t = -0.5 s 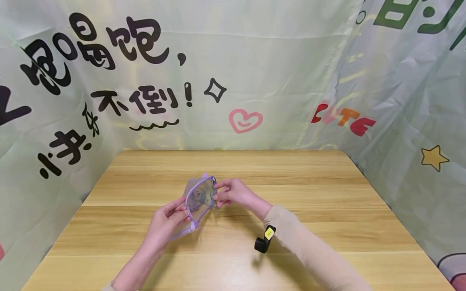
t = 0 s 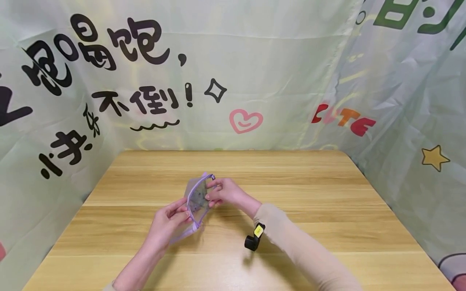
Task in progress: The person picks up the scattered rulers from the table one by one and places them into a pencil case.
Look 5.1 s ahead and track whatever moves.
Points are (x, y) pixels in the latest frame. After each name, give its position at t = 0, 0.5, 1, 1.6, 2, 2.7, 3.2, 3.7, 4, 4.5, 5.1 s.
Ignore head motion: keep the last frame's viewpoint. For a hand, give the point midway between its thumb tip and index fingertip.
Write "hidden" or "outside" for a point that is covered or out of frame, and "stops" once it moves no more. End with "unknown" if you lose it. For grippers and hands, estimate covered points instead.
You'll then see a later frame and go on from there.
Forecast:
left hand: (191, 207) (191, 208) (191, 207) (191, 207) (191, 206) (193, 206) (196, 204) (203, 205) (207, 205) (213, 210) unknown
right hand: (209, 194) (206, 194) (207, 194) (211, 194) (215, 193) (224, 194) (228, 192) (238, 187) (244, 187) (245, 197) unknown

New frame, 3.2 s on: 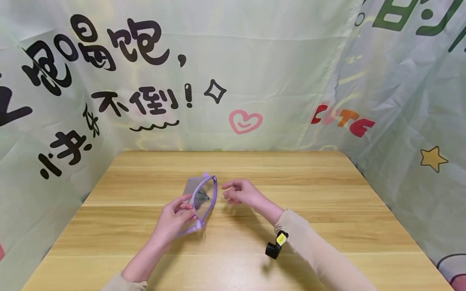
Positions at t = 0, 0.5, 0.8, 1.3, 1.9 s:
left hand: (195, 205) (202, 205) (207, 206) (212, 210) unknown
right hand: (228, 192) (238, 187) (243, 188) (245, 197) unknown

